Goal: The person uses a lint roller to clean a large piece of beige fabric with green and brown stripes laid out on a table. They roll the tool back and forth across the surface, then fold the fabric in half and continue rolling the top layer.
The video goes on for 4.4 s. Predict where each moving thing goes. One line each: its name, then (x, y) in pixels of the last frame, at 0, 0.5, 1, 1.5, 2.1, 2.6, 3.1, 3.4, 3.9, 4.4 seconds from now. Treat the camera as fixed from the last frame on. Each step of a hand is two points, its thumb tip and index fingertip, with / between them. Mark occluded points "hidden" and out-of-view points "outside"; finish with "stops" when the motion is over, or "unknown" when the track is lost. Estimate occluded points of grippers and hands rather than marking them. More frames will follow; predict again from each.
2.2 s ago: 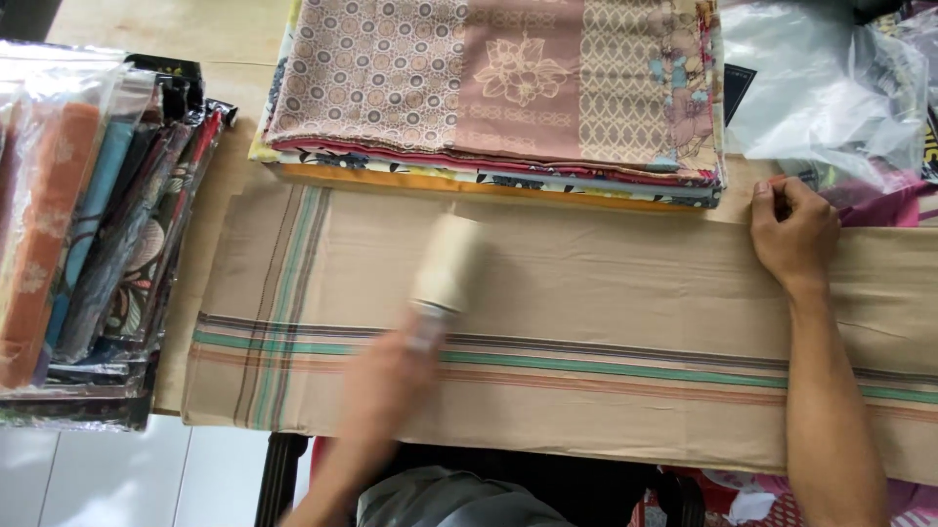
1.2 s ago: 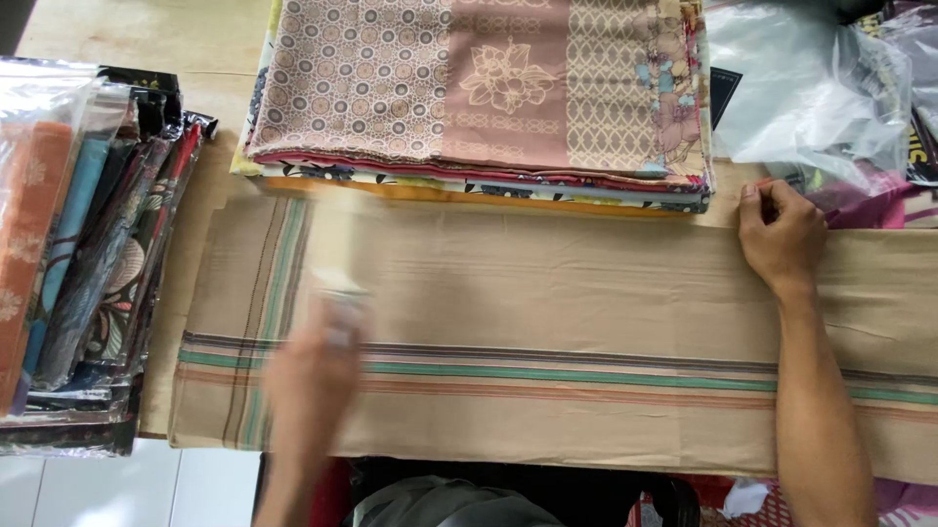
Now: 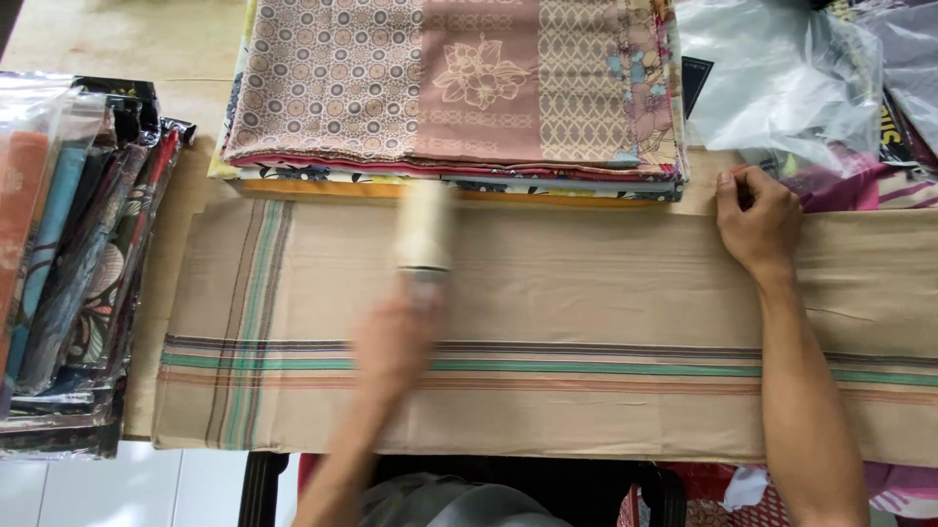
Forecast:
lint roller: (424, 243) (456, 287) (214, 280) (334, 313) (581, 341) (222, 311) (337, 342) (280, 352) (187, 375) (300, 365)
left hand: (433, 290)/(413, 282) (445, 355)/(436, 353) (240, 320)/(225, 343) (339, 363)/(325, 369) (567, 396)/(544, 389) (250, 351)/(241, 383) (337, 405)/(325, 402) (302, 424)/(283, 423) (214, 423)/(197, 443) (315, 423)/(294, 434)

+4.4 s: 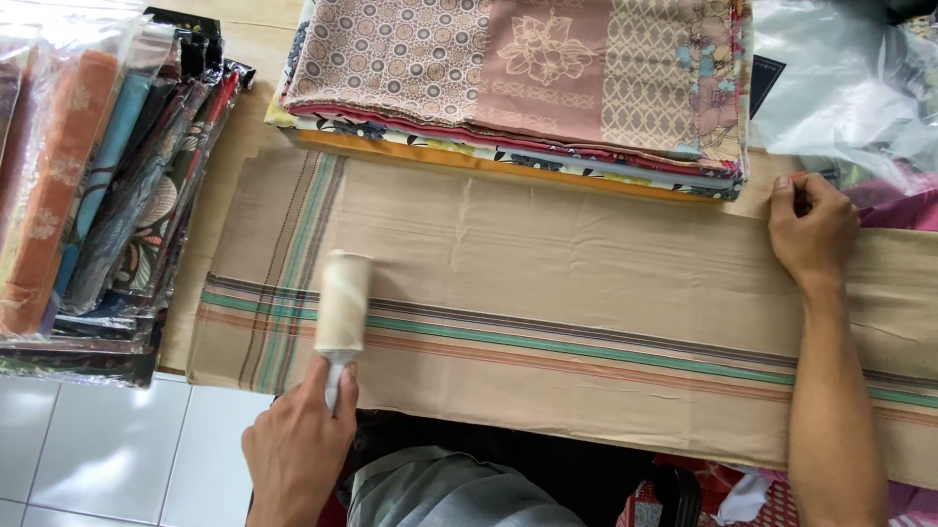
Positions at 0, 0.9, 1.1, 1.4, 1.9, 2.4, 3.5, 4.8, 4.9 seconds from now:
lint roller: (342, 318) (367, 343) (318, 353) (394, 363) (301, 342) (274, 322) (384, 322) (358, 320) (261, 301)
left hand: (352, 375)/(329, 385) (371, 413)/(352, 397) (321, 411)/(300, 393) (385, 432)/(377, 419) (320, 402)/(304, 411) (297, 391)/(272, 407) (384, 391)/(365, 387) (355, 376)/(338, 368) (275, 351)/(257, 365)

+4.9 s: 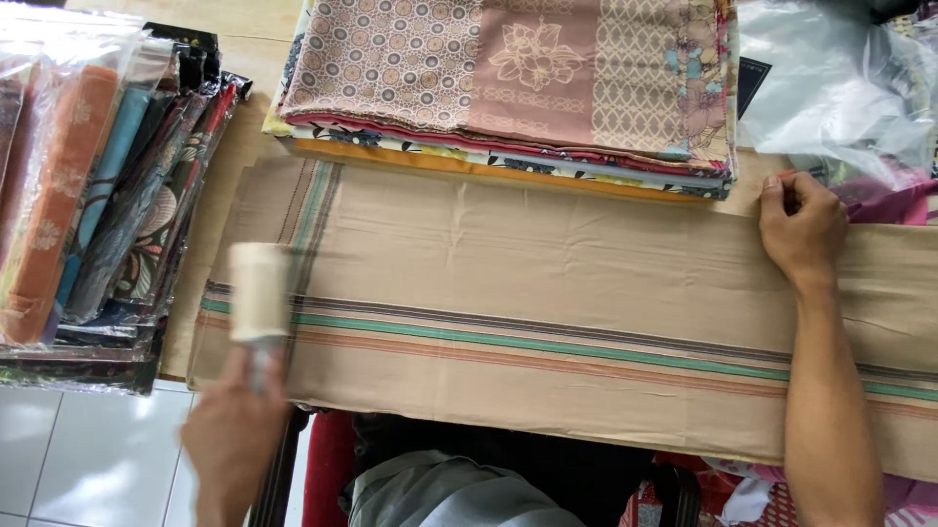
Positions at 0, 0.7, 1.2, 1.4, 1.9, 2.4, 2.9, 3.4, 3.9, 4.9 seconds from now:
lint roller: (259, 307) (261, 296) (250, 294) (402, 276) (384, 238) (602, 263) (289, 216) (444, 258) (477, 262) (388, 216)
left hand: (274, 357)/(256, 371) (289, 353)/(264, 366) (270, 338)/(259, 366) (403, 357)/(406, 335) (395, 292)/(378, 301) (592, 308)/(568, 322) (306, 253)/(296, 284) (436, 306)/(422, 311) (475, 321)/(455, 305) (385, 261)/(363, 276)

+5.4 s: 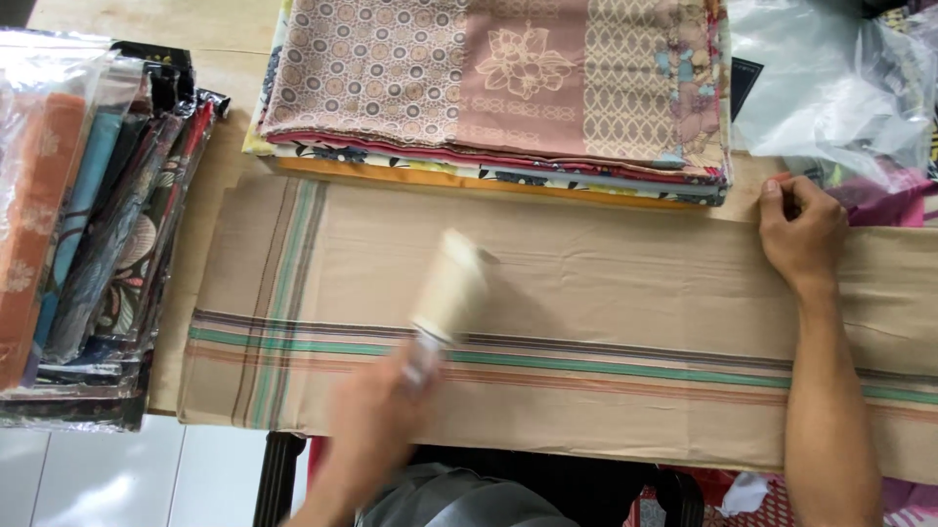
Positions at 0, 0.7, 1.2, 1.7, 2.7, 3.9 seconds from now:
lint roller: (444, 303) (413, 336) (388, 353) (253, 346) (243, 386) (223, 318)
left hand: (436, 372)/(421, 368) (404, 396)/(392, 384) (386, 420)/(358, 401) (276, 405)/(255, 418) (257, 446)/(253, 454) (251, 360)/(244, 389)

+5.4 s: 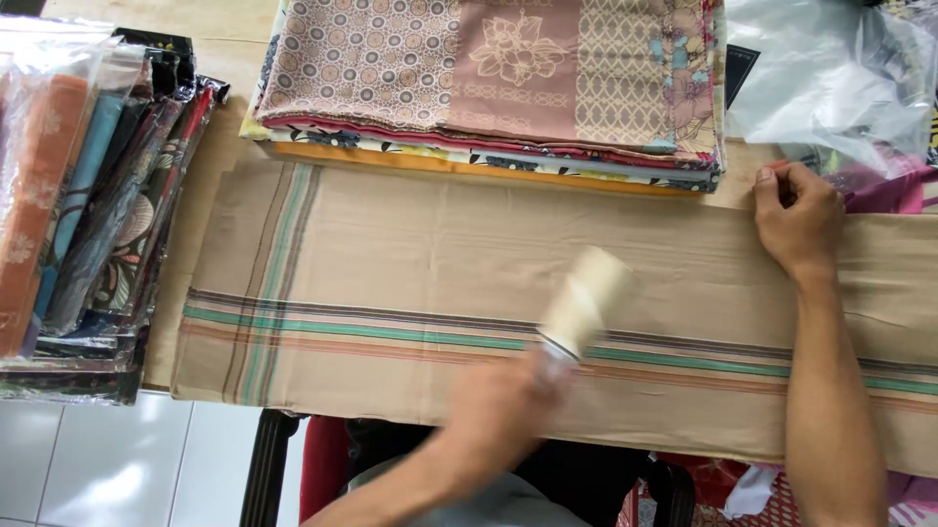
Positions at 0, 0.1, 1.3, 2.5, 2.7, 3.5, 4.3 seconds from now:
lint roller: (579, 313) (607, 344) (401, 237) (386, 210) (230, 217) (236, 263) (264, 289)
left hand: (564, 373)/(537, 373) (579, 386)/(550, 385) (401, 289)/(382, 300) (389, 255)/(373, 277) (246, 249)/(234, 274) (255, 302)/(244, 332) (284, 338)/(268, 355)

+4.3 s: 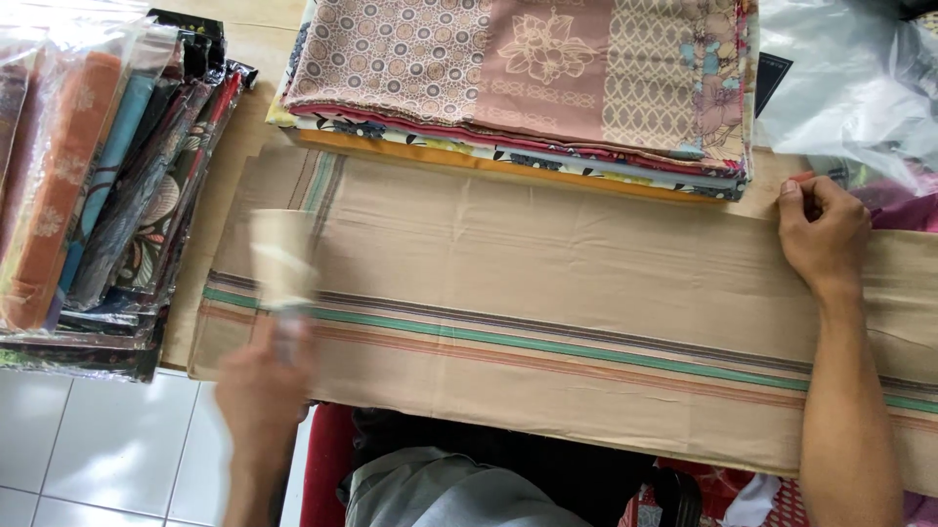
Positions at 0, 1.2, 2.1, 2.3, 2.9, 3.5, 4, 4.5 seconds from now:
lint roller: (284, 275) (328, 315) (299, 305) (374, 336) (355, 320) (381, 347) (413, 368) (416, 327)
left hand: (302, 325)/(285, 342) (337, 375)/(325, 379) (309, 361)/(283, 386) (365, 396)/(346, 388) (355, 376)/(328, 389) (377, 409)/(355, 403) (403, 429)/(386, 427) (414, 406)/(421, 395)

